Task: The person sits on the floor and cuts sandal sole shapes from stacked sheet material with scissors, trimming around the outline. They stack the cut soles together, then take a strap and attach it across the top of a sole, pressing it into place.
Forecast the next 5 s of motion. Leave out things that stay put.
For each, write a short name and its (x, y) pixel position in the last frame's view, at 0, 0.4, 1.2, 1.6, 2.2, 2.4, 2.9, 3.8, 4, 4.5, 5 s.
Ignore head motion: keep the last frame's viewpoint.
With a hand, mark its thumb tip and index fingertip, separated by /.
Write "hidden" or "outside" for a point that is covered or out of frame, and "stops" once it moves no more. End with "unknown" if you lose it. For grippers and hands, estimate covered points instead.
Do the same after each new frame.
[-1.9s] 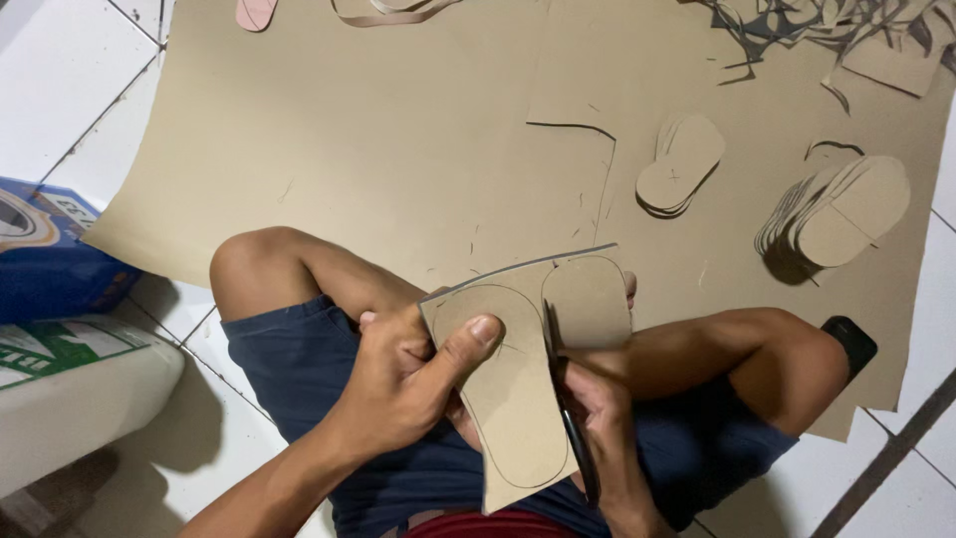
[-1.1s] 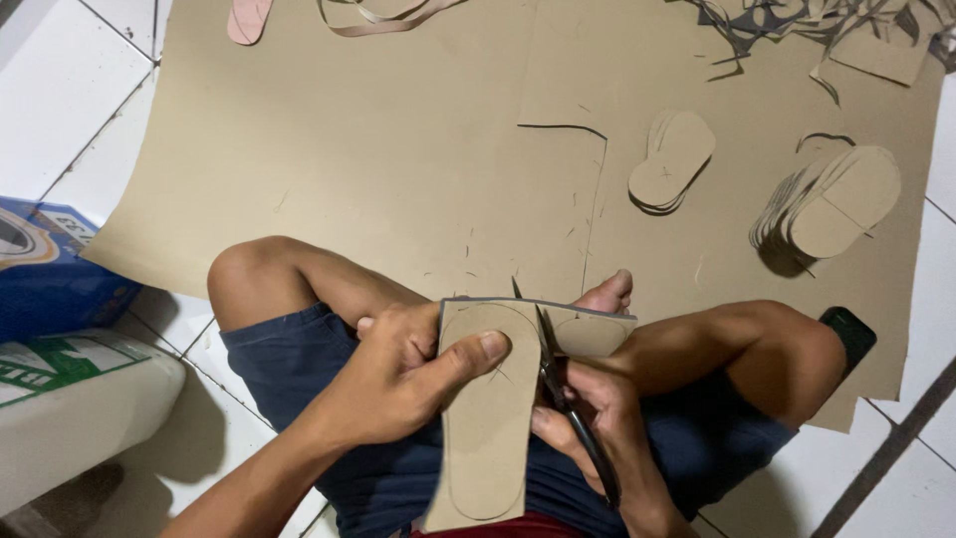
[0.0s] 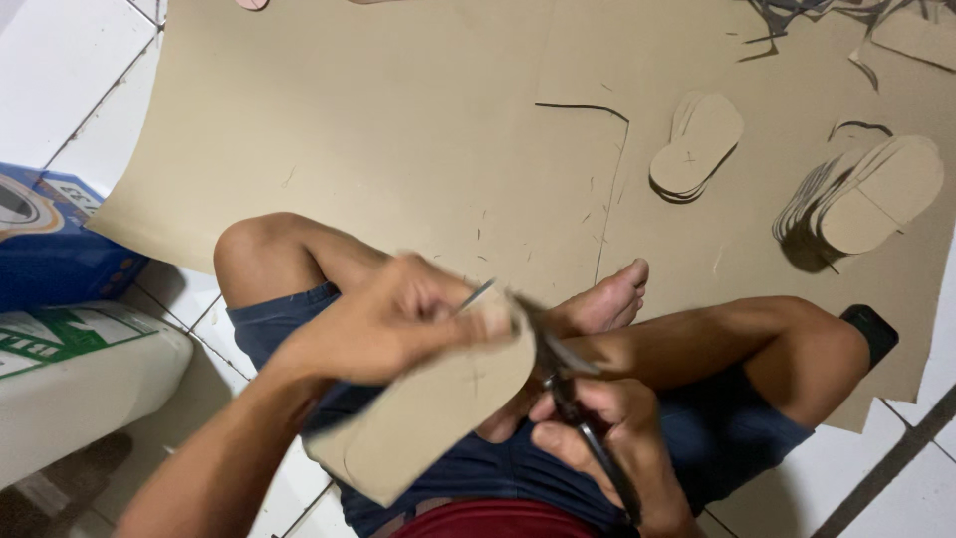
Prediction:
black-handled scissors: (562, 389) (561, 368) (564, 387) (558, 388) (554, 398) (548, 388) (547, 397) (561, 421) (565, 432) (575, 439) (556, 376)
tan sole with gray backing: (426, 403) (441, 349) (435, 364) (427, 346) (427, 328) (434, 303) (448, 311) (483, 347) (487, 354) (507, 379) (522, 415)
tan sole with gray backing: (572, 354) (576, 340) (515, 270) (489, 288) (483, 286) hidden hidden hidden hidden hidden hidden
left hand: (503, 327)/(501, 354) (492, 330)/(494, 300) (499, 357)/(523, 349) (490, 353)/(508, 348) (481, 364)/(492, 355) (464, 322)/(470, 298) (442, 313)/(453, 320) (485, 344)/(497, 351) (488, 347)/(491, 366) (498, 356)/(525, 343) (499, 357)/(521, 339)
right hand: (536, 430)/(541, 413) (532, 416)/(530, 380) (550, 437)/(540, 405) (548, 438)/(534, 409) (557, 459)/(539, 416) (549, 464)/(526, 420) (545, 470)/(531, 426) (524, 429)/(517, 383) (517, 427)/(522, 399) (529, 436)/(533, 422) (533, 410)/(526, 387)

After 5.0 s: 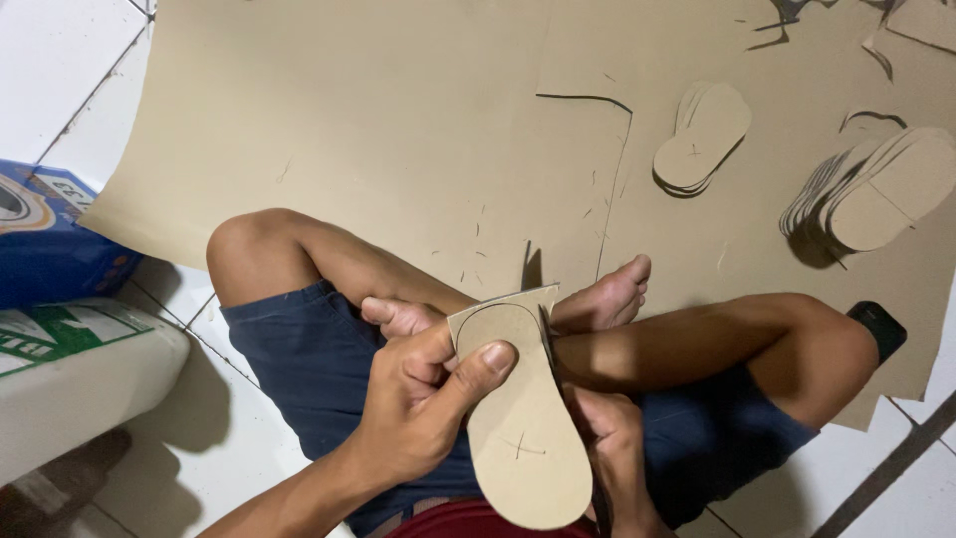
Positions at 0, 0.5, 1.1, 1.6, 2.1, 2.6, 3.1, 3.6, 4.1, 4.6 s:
black-handled scissors: (557, 374) (559, 401) (555, 407) (548, 400) (550, 388) (561, 379) (558, 383) (557, 385) (550, 384) (542, 384)
tan sole with gray backing: (521, 415) (509, 430) (485, 447) (447, 439) (421, 380) (441, 371) (434, 366) (424, 346) (418, 318) (421, 308)
tan sole with gray backing: hidden (569, 289) (550, 288) (544, 283) (534, 275) (542, 273) (526, 266) (532, 266) (525, 280) (516, 287)
left hand: (498, 356)/(521, 338) (501, 364)/(530, 353) (502, 381)/(519, 392) (491, 376)/(513, 387) (478, 312)/(489, 310) (505, 342)/(523, 341) (498, 342)/(520, 356) (495, 345)/(506, 362) (488, 341)/(494, 348) (481, 348)/(478, 351)
right hand: (534, 408)/(526, 385) (528, 418)/(518, 399) (529, 437)/(514, 386) (526, 445)/(531, 427) (526, 434)/(526, 415) (548, 413)/(528, 361) (550, 429)/(534, 386) (555, 438)/(537, 399) (558, 442)/(534, 407) (555, 456)/(541, 422)

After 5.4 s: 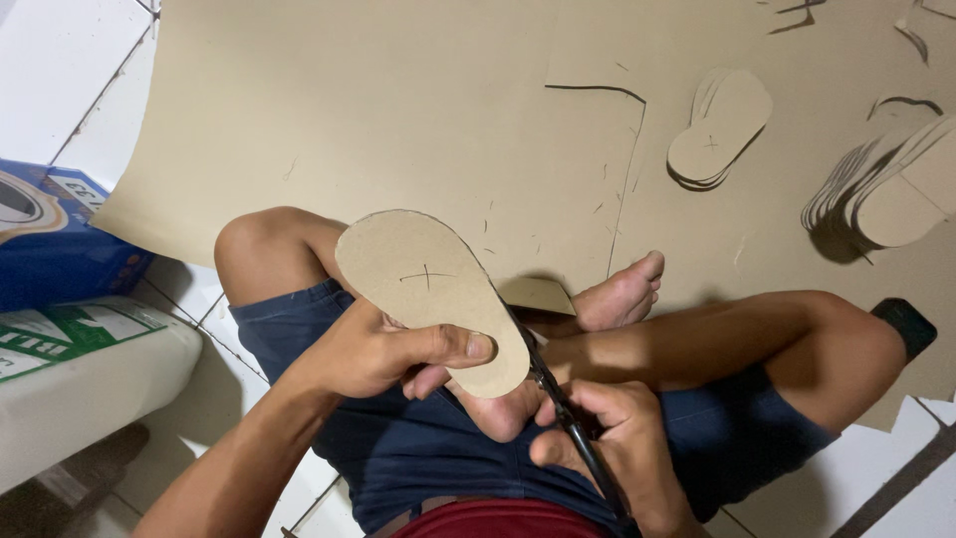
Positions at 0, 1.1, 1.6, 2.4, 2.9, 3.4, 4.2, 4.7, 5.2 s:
black-handled scissors: (550, 389) (623, 353) (587, 389) (621, 329) (741, 347) (665, 258) (625, 301) (595, 359) (585, 386)
tan sole with gray backing: (435, 299) (540, 331) (544, 310) (533, 299) (693, 286) (732, 129) stops
tan sole with gray backing: (535, 296) (535, 296) (535, 296) (535, 296) (535, 296) (537, 268) (545, 312) (529, 343) (533, 402)
left hand: (481, 344)/(479, 348) (504, 308)/(493, 248) (520, 314)/(546, 304) (520, 312)/(533, 302) (541, 294)/(557, 227) (494, 283)/(512, 235) (507, 296)/(499, 268) (509, 291)/(523, 281) (528, 339)/(493, 379)
right hand: (529, 447)/(547, 427) (564, 392)/(564, 351) (551, 382)/(551, 364) (599, 338)/(578, 351) (672, 331)/(690, 326) (635, 268)/(637, 263) (574, 328)/(577, 316) (572, 393)/(560, 367) (573, 377)/(559, 329)

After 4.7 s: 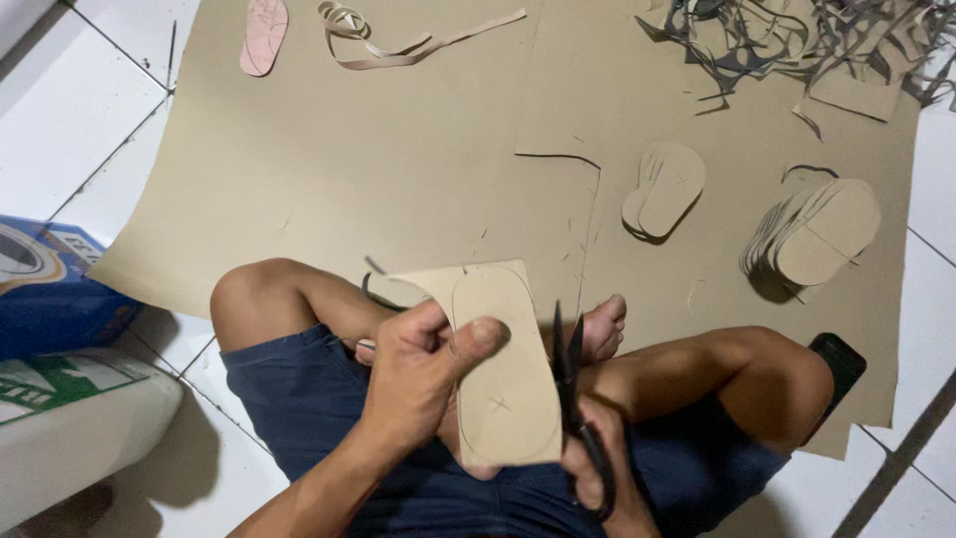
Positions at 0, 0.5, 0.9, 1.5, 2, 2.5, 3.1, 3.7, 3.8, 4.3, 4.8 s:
black-handled scissors: (569, 396) (561, 421) (554, 432) (544, 429) (538, 425) (526, 424) (538, 408) (542, 420) (535, 418) stops
tan sole with gray backing: (505, 366) (510, 420) (502, 424) (473, 438) (449, 441) (417, 437) (421, 379) (423, 379) (420, 360) (422, 334) (436, 330)
left hand: (487, 327)/(499, 320) (505, 371)/(475, 412) (498, 373)/(495, 395) (491, 385)/(504, 395) (481, 392)/(457, 417) (464, 393)/(400, 398) (482, 366)/(499, 379) (485, 375)/(499, 400) (479, 371)/(488, 394) (476, 371)/(474, 388) (483, 376)/(480, 388)
right hand: (549, 428)/(537, 406) (549, 412)/(534, 368) (530, 429)/(526, 406) (524, 446)/(516, 404) (513, 458)/(515, 439) (514, 476)/(512, 456) (522, 444)/(516, 418) (534, 463)/(519, 416) (535, 462)/(513, 423) (534, 465)/(507, 428) (538, 474)/(522, 446)

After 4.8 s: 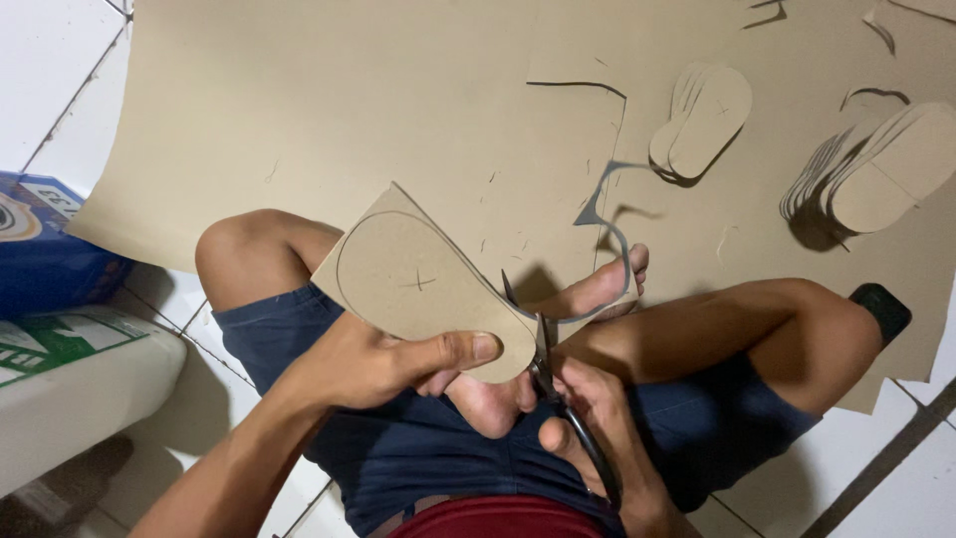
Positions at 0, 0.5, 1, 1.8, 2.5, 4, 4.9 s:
black-handled scissors: (545, 381) (541, 382) (547, 393) (576, 425) (558, 408) (555, 368) (547, 390)
tan sole with gray backing: (435, 296) (441, 267) (466, 296) (504, 374) (499, 399) (442, 352) (421, 359)
left hand: (491, 341)/(488, 352) (470, 292)/(485, 267) (479, 307)/(494, 312) (479, 337)/(509, 336) (488, 343)/(511, 352) (512, 358)/(525, 338) (479, 347)/(499, 344)
right hand: (550, 441)/(533, 405) (535, 440)/(522, 409) (523, 435)/(525, 416) (526, 392)/(516, 357) (532, 408)/(526, 402) (537, 425)/(524, 386) (546, 447)/(533, 404)

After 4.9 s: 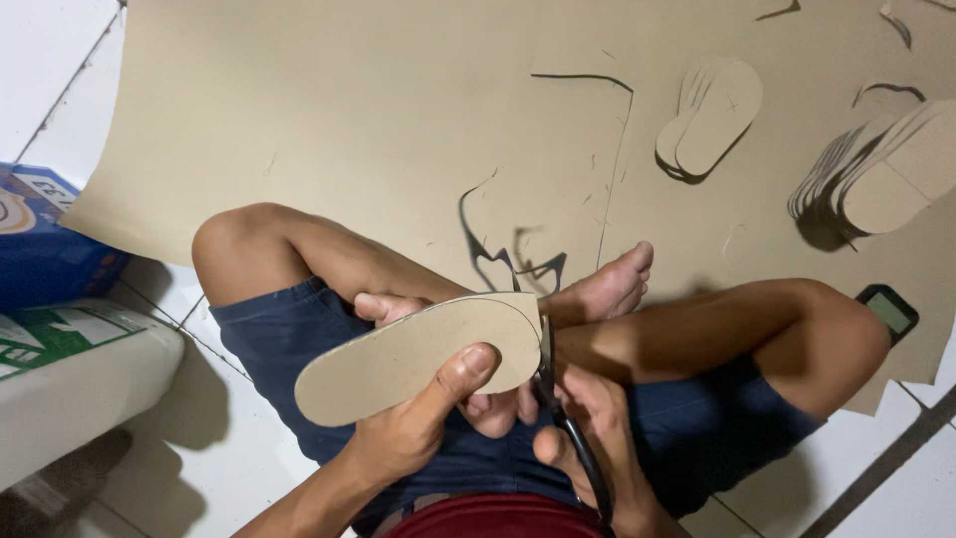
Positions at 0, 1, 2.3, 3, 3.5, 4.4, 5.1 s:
black-handled scissors: (548, 392) (538, 393) (594, 351) (573, 400) (595, 330) (579, 355) (622, 321)
tan sole with gray backing: (421, 360) (414, 348) (511, 343) (505, 318) (486, 308) (505, 300) (482, 285)
left hand: (480, 349)/(500, 345) (472, 372)/(489, 369) (474, 319)/(486, 254) (484, 316)/(504, 295) (468, 308)/(488, 278) (491, 351)/(521, 295) (470, 291)/(505, 266)
right hand: (547, 450)/(533, 404) (527, 463)/(524, 424) (538, 387)/(545, 377) (529, 385)/(533, 378) (564, 348)/(564, 326) (557, 419)/(548, 356) (603, 337)/(593, 330)

